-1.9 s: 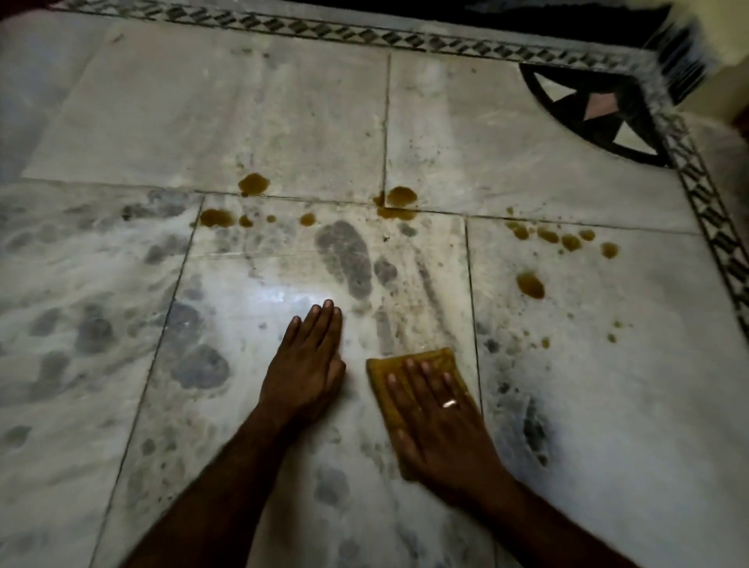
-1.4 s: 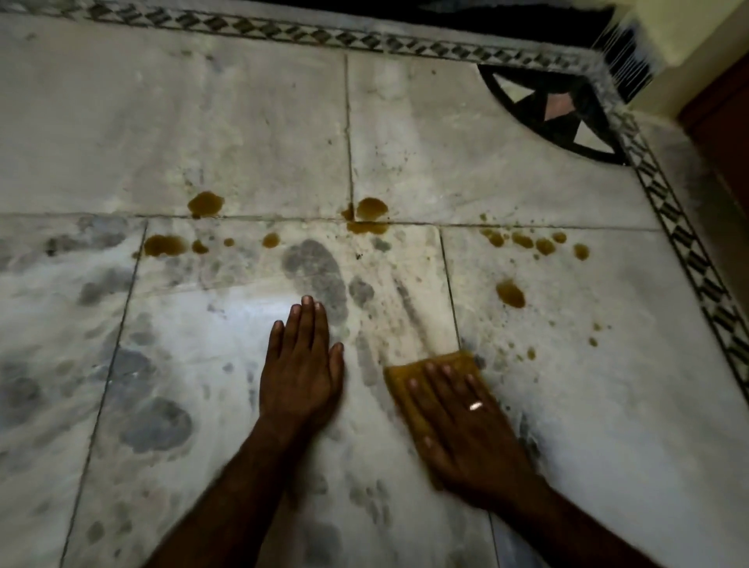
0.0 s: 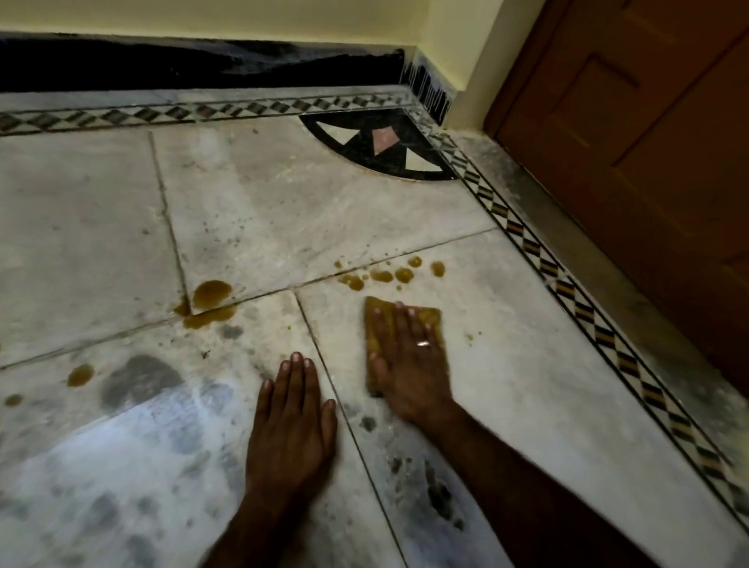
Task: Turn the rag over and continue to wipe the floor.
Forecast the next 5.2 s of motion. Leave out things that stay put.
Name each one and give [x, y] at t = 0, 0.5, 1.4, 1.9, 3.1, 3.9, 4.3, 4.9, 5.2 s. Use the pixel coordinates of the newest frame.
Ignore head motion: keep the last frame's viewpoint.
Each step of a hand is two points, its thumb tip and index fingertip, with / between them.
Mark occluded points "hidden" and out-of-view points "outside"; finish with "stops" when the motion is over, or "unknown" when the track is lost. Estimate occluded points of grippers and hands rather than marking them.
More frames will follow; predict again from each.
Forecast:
yellow patterned rag: [404, 342] [443, 355] [428, 405] [460, 356] [405, 376] [404, 349] [403, 352] [418, 338] [424, 286]
left hand: [326, 404]/[303, 368] [326, 400]/[300, 364] [321, 400]/[289, 363] [326, 399]/[294, 363] [329, 396]/[294, 351] [344, 367]/[302, 335] [365, 366]/[338, 323] [414, 350]/[392, 313] [416, 262]/[413, 247]
right hand: [378, 354]/[384, 311] [420, 364]/[422, 321] [408, 425]/[400, 378] [439, 365]/[442, 329] [399, 394]/[373, 341] [412, 381]/[387, 335] [420, 386]/[395, 336] [444, 290]/[423, 278] [445, 259]/[422, 237]

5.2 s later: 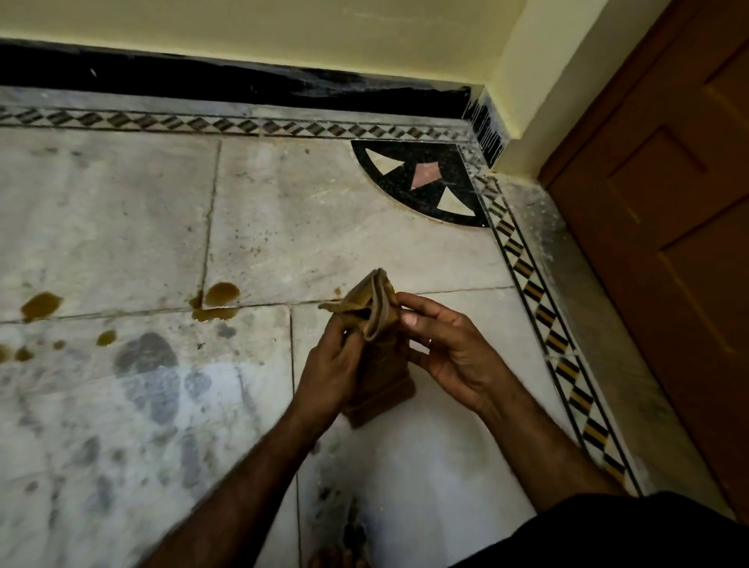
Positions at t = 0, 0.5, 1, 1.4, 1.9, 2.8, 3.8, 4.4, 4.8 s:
yellow patterned rag: [374, 345] [367, 330] [383, 339] [356, 293] [348, 313] [374, 305] [333, 309] [397, 388] [403, 380]
left hand: [368, 324]/[377, 306] [397, 331]/[393, 315] [379, 306]/[364, 284] [293, 225]/[320, 228] [291, 298]/[258, 246] [287, 327]/[354, 311] [330, 308]/[329, 265] [370, 386]/[361, 352] [344, 364]/[331, 328]
right hand: [396, 327]/[392, 297] [401, 309]/[383, 308] [440, 288]/[409, 286] [451, 227]/[420, 227] [423, 303]/[425, 268] [437, 249]/[430, 226] [344, 350]/[325, 318] [418, 377]/[421, 354] [378, 386]/[394, 357]

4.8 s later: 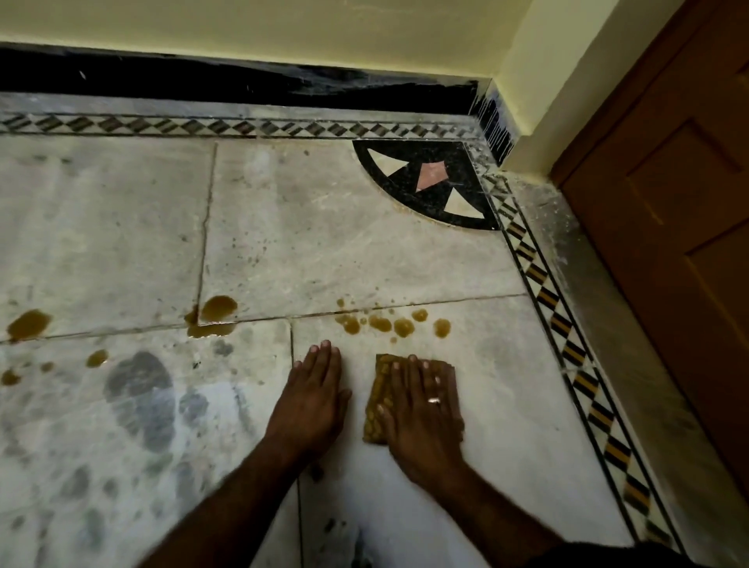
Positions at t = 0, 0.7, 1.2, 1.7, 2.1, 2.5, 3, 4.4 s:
yellow patterned rag: [411, 398] [464, 337] [380, 311] [403, 332] [348, 343] [336, 275] [318, 301] [172, 320]
left hand: [348, 385]/[334, 344] [351, 368]/[327, 328] [336, 365]/[314, 327] [315, 375]/[298, 339] [304, 387]/[288, 349] [305, 387]/[287, 350] [276, 409]/[245, 376] [125, 433]/[79, 418]
right hand: [385, 406]/[401, 372] [437, 332]/[464, 312] [353, 324]/[357, 285] [380, 344]/[383, 306] [331, 363]/[321, 325] [309, 284]/[313, 252] [294, 318]/[293, 280] [144, 347]/[132, 309]

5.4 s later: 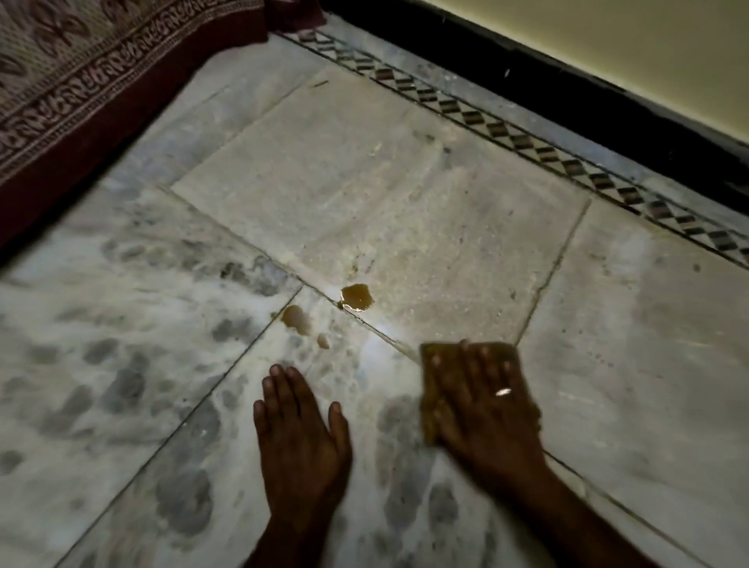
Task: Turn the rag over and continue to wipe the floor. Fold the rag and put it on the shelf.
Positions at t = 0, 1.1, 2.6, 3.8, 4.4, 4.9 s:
yellow patterned rag: [476, 392] [378, 317] [412, 468] outside outside outside
left hand: [330, 407]/[285, 373] [313, 415]/[274, 384] [325, 408]/[297, 371] outside outside outside/[691, 504]
right hand: [441, 408]/[442, 356] [355, 339]/[342, 296] [360, 535]/[374, 439] [609, 548]/[575, 543] outside/[696, 452] outside/[671, 473]

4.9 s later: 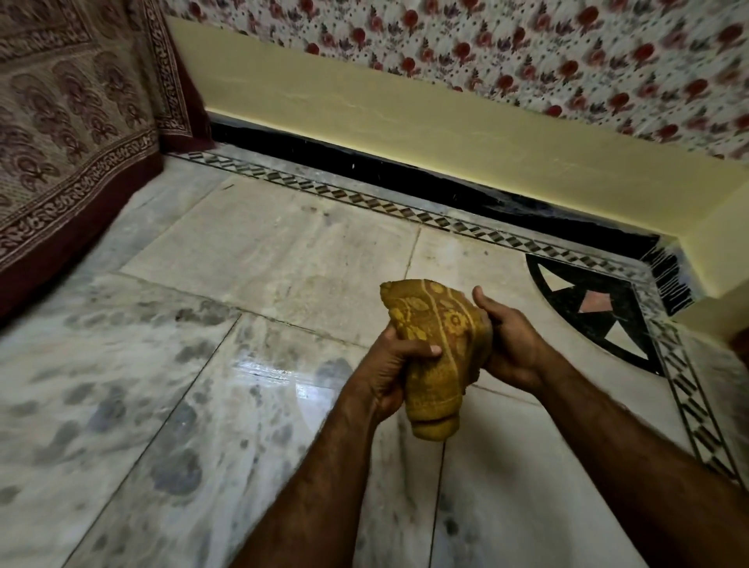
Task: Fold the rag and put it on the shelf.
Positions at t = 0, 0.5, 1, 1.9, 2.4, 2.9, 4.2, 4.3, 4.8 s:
yellow patterned rag: [437, 351] [476, 356] [492, 352] [463, 333] [502, 260] hidden hidden hidden hidden
left hand: [446, 349]/[435, 310] [461, 345]/[419, 318] [461, 342]/[454, 311] [442, 299]/[446, 316] [463, 201]/[467, 221] unknown
right hand: [471, 290]/[438, 312] [509, 359]/[495, 325] [516, 355]/[512, 335] [483, 319]/[477, 307] [533, 249]/[525, 244] unknown

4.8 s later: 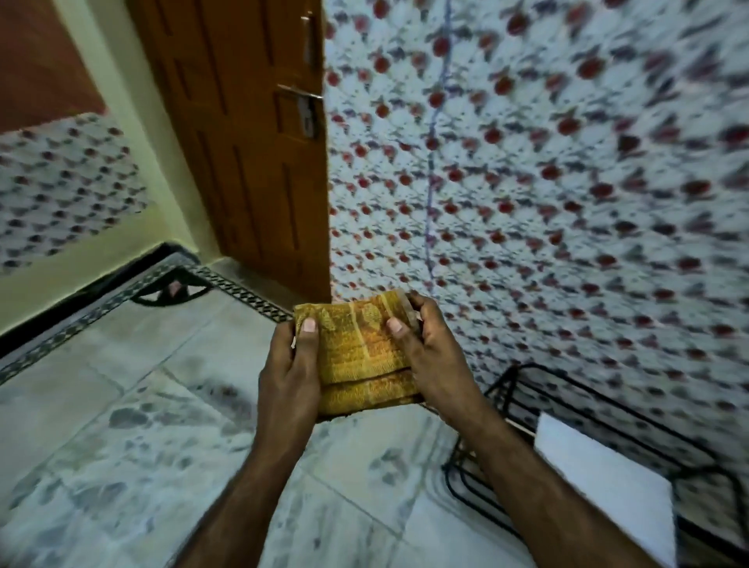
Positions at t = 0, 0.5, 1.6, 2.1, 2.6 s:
yellow patterned rag: [359, 354] [566, 422] outside [674, 493] [637, 506]
left hand: [302, 316]/[315, 322] [531, 367]/[514, 365] [743, 435]/[731, 435] [654, 460]/[652, 467] [625, 478]/[618, 482]
right hand: [388, 312]/[392, 297] [609, 391]/[607, 372] outside [695, 492]/[697, 486] [657, 505]/[656, 501]

